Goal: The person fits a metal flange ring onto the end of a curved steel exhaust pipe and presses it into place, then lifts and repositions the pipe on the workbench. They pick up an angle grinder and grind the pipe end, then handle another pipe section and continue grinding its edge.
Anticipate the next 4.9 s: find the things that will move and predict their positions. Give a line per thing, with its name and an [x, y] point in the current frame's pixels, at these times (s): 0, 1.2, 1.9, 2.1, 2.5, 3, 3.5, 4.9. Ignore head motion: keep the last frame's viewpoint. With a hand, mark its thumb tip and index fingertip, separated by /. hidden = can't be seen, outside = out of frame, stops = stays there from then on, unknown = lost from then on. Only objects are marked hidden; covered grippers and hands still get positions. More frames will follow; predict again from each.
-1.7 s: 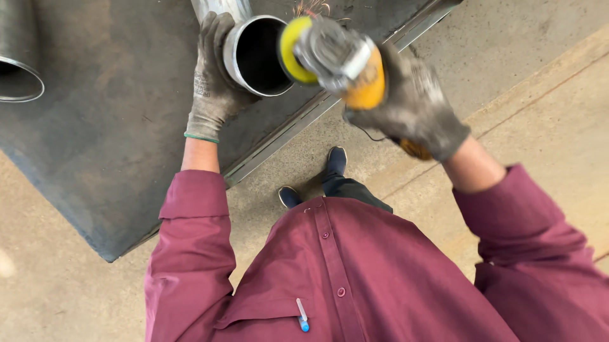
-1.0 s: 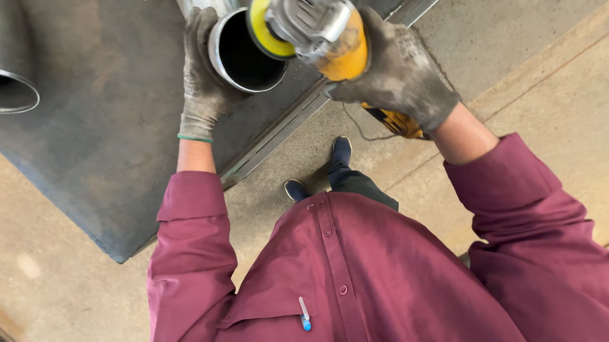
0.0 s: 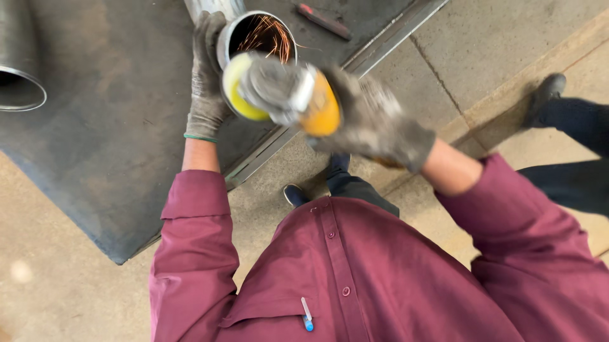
yellow angle grinder: [319, 109] [363, 148] [404, 27] [386, 7] outside outside outside outside
curved steel exhaust pipe: [221, 13] [217, 6] [217, 6] [217, 6] [217, 6] [217, 6] outside [185, 79]
red-handled deburring tool: [324, 22] [324, 22] [324, 22] [324, 22] [324, 22] [324, 22] [294, 6] [330, 157]
left hand: [267, 75]/[219, 20] [289, 110]/[245, 71] [375, 153]/[374, 111] [391, 111]/[369, 67] [403, 81]/[370, 43] [258, 120]/[223, 101] [231, 51]/[221, 20] [268, 169]/[272, 111]
right hand: [317, 145]/[319, 80] [349, 175]/[346, 123] [416, 36]/[375, 20] [401, 6]/[357, 3] [354, 23]/outside [323, 1]/outside [288, 18]/outside [323, 159]/[319, 138]

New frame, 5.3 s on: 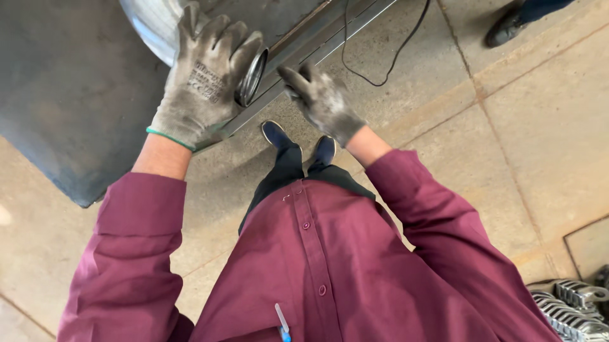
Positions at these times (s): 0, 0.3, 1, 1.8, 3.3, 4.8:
curved steel exhaust pipe: [162, 28] [161, 39] [177, 62] [173, 60] [173, 62] [247, 91]
red-handled deburring tool: [310, 102] [299, 104] [277, 107] [287, 106] hidden [276, 124]
left hand: [237, 84]/[254, 35] [239, 74]/[252, 39] [244, 85]/[251, 49] [241, 76]/[252, 40] [248, 83]/[254, 54] [226, 82]/[234, 66]
right hand: [294, 92]/[279, 67] [288, 76]/[283, 61] [270, 101]/[279, 95] [264, 59]/[262, 87] [266, 119]/[269, 120] [273, 114]/[268, 83]

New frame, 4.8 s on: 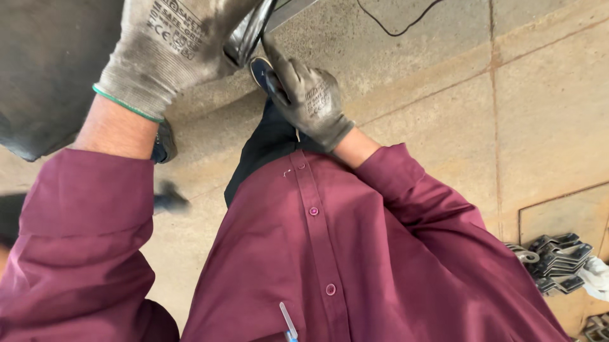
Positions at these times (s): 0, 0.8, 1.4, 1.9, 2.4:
curved steel exhaust pipe: [243, 33] [242, 32] outside outside outside
left hand: [214, 21]/outside [210, 21]/outside [233, 37]/outside [234, 16]/outside [233, 20]/outside
right hand: [275, 72]/[274, 30] [316, 6]/outside outside outside [281, 61]/[268, 70]

